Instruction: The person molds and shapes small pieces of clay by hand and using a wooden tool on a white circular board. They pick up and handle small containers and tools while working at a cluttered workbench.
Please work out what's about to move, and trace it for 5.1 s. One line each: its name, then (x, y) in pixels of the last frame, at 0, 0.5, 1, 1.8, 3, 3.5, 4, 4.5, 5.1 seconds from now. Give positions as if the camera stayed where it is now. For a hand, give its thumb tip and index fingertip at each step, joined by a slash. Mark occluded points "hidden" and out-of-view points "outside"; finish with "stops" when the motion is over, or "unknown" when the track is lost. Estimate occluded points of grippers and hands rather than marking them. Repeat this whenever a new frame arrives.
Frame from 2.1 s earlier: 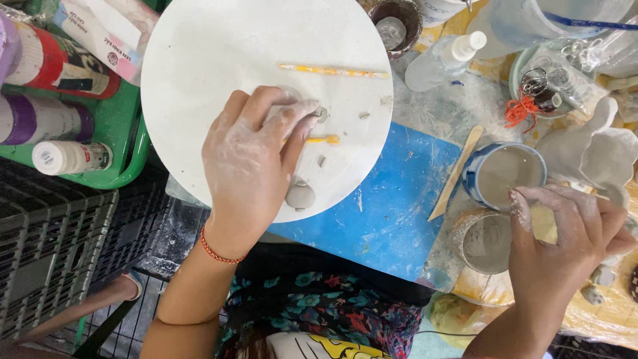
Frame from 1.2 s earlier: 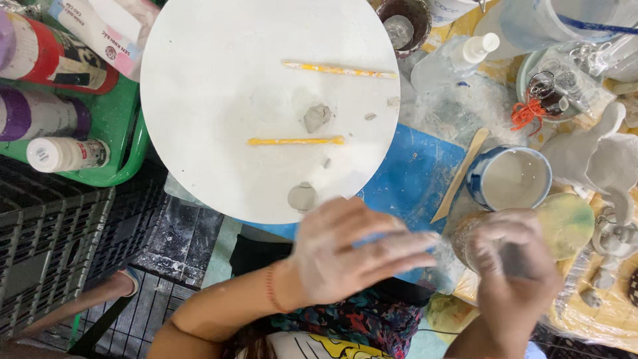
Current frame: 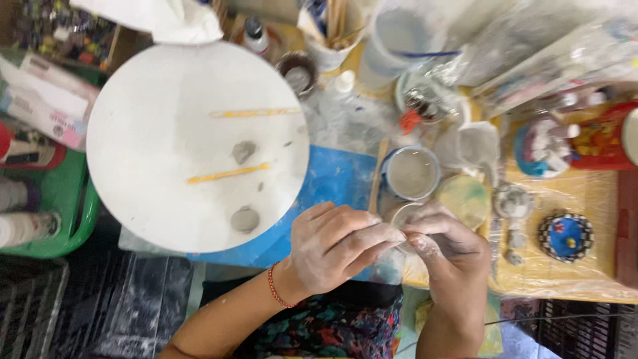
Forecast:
small piece of grey clay: (403, 237) (516, 221) (611, 165) (547, 153) (501, 62) outside (560, 82) (608, 140) (626, 153)
tiny grey clay scrap: (287, 144) (287, 144) (287, 144) (287, 144) (285, 144) (362, 142) (565, 135) hidden hidden
left hand: (388, 245)/(394, 229) (478, 232)/(536, 232) (570, 199)/outside (523, 146)/(539, 136) (484, 74)/(533, 69) outside (530, 88)/(537, 84) (592, 152)/(599, 119) (600, 158)/(613, 137)
right hand: (407, 239)/(408, 234) (495, 221)/(501, 219) (576, 177)/(584, 171) (614, 219)/(558, 165) (298, 154)/(294, 136) (332, 130)/(333, 108) (558, 138)/(577, 145) (602, 146)/(596, 148) outside

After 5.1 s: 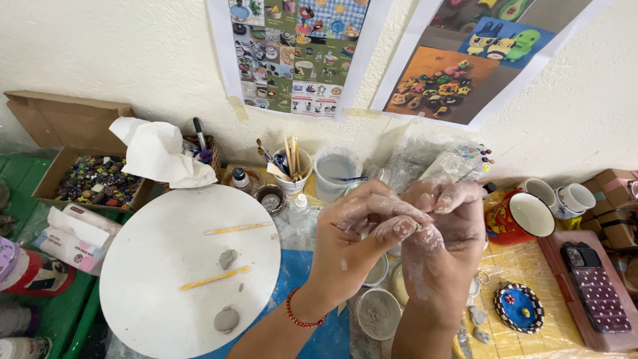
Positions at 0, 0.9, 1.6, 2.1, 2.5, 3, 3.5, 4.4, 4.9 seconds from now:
small piece of grey clay: (423, 225) (410, 237) (405, 256) (412, 269) (422, 241) (414, 195) (401, 235) (390, 222) (413, 233)
left hand: (411, 229)/(416, 218) (401, 235)/(391, 222) (400, 263)/(392, 228) (403, 268)/(402, 251) (400, 239)/(421, 225) (390, 208)/(398, 209) (398, 232)/(352, 189) (397, 260)/(364, 189) (391, 248)/(399, 225)
right hand: (423, 230)/(442, 217) (408, 244)/(427, 229) (396, 274)/(411, 255) (412, 279)/(418, 241) (402, 243)/(426, 218) (389, 235)/(414, 209) (390, 253)/(401, 233) (394, 227)/(397, 225) (411, 241)/(394, 209)

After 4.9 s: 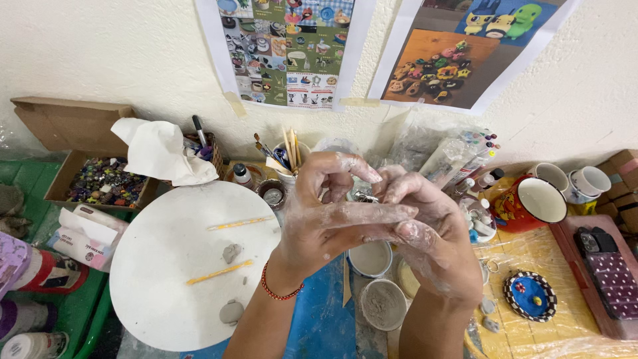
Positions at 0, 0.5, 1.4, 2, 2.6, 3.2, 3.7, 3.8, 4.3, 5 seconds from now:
small piece of grey clay: (409, 219) (402, 254) (403, 215) (405, 194) (407, 230) (403, 258) (408, 226) (410, 225) (414, 223) (410, 208)
left hand: (386, 236)/(392, 211) (389, 257)/(391, 236) (394, 221)/(395, 210) (376, 218)/(394, 188) (395, 241)/(399, 218) (389, 261)/(387, 237) (398, 233)/(402, 215) (399, 230)/(405, 216) (402, 237)/(406, 214) (397, 224)/(403, 200)
right hand: (407, 227)/(391, 196) (421, 263)/(383, 164) (393, 229)/(397, 205) (413, 219)/(414, 203) (409, 241)/(400, 226) (417, 255)/(386, 209) (412, 238)/(426, 218) (413, 234)/(427, 220) (415, 223)/(428, 216) (455, 219)/(432, 208)

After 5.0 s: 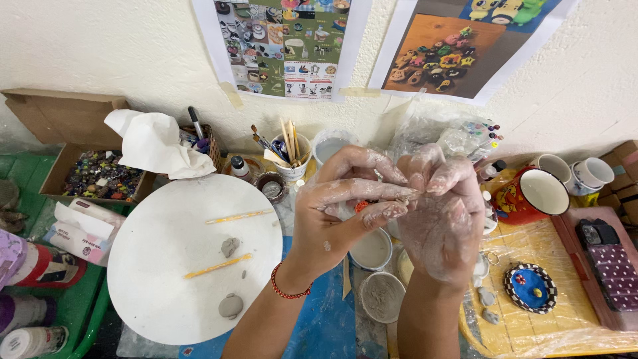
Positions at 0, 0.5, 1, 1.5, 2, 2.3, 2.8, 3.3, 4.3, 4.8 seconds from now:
small piece of grey clay: (412, 200) (405, 220) (404, 213) (400, 172) (362, 191) (366, 195) (362, 199) (357, 185) hidden hidden
left hand: (397, 217)/(404, 192) (403, 234)/(393, 214) (397, 224)/(392, 202) (315, 192)/(344, 108) (260, 136)/(339, 88) (265, 138)/(341, 92) (270, 133)/(343, 95) (272, 134)/(343, 93) (327, 156)/(347, 181) (439, 256)/(457, 210)
right hand: (458, 211)/(434, 200) (463, 193)/(436, 219) (421, 220)/(391, 206) (409, 187)/(407, 180) (371, 195)/(389, 178) (379, 204)/(396, 189) (372, 209)/(393, 186) (368, 200)/(378, 179) (492, 185)/(424, 105) (496, 222)/(423, 101)

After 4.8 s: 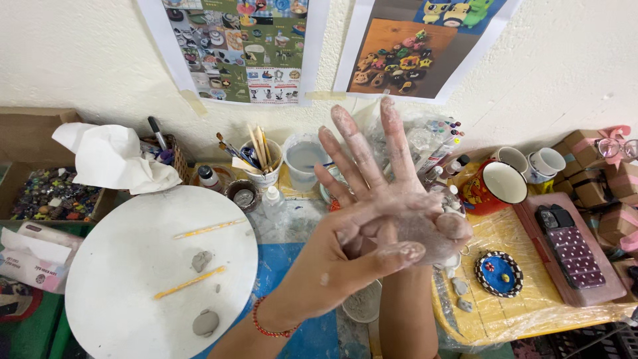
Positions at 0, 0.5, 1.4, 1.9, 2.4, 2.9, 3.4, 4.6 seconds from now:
small piece of grey clay: hidden (439, 220) (439, 225) (438, 227) (437, 234) (391, 236) hidden (354, 161)
left hand: (406, 254)/(422, 208) (418, 246)/(427, 219) (416, 247)/(428, 221) (417, 249)/(431, 221) (417, 254)/(431, 231) (384, 243)/(388, 223) (342, 244)/(336, 247) (302, 170)/(337, 145)
right hand: (454, 219)/(385, 101) (444, 229)/(374, 107) (435, 231)/(374, 109) (454, 230)/(377, 107) (457, 236)/(376, 108) (431, 240)/(377, 115) (432, 234)/(376, 117) (386, 190)/(390, 174)

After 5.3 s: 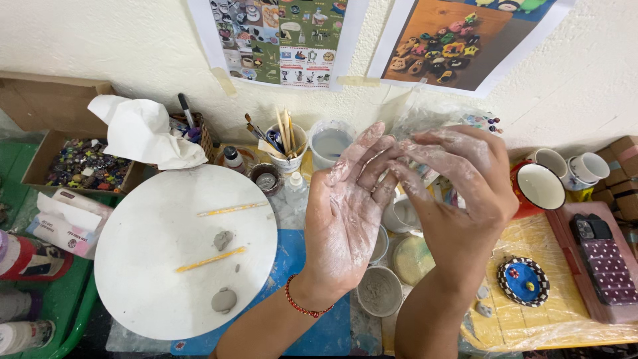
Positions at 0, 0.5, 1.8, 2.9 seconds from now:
small piece of grey clay: (399, 153) (418, 152) (440, 190) hidden
left hand: (336, 164)/(379, 130) (333, 170)/(386, 131) (392, 199)/(433, 198) (378, 167)/(372, 158)
right hand: (392, 171)/(415, 150) (416, 160)/(436, 148) (440, 199)/(450, 181) (435, 168)/(411, 140)

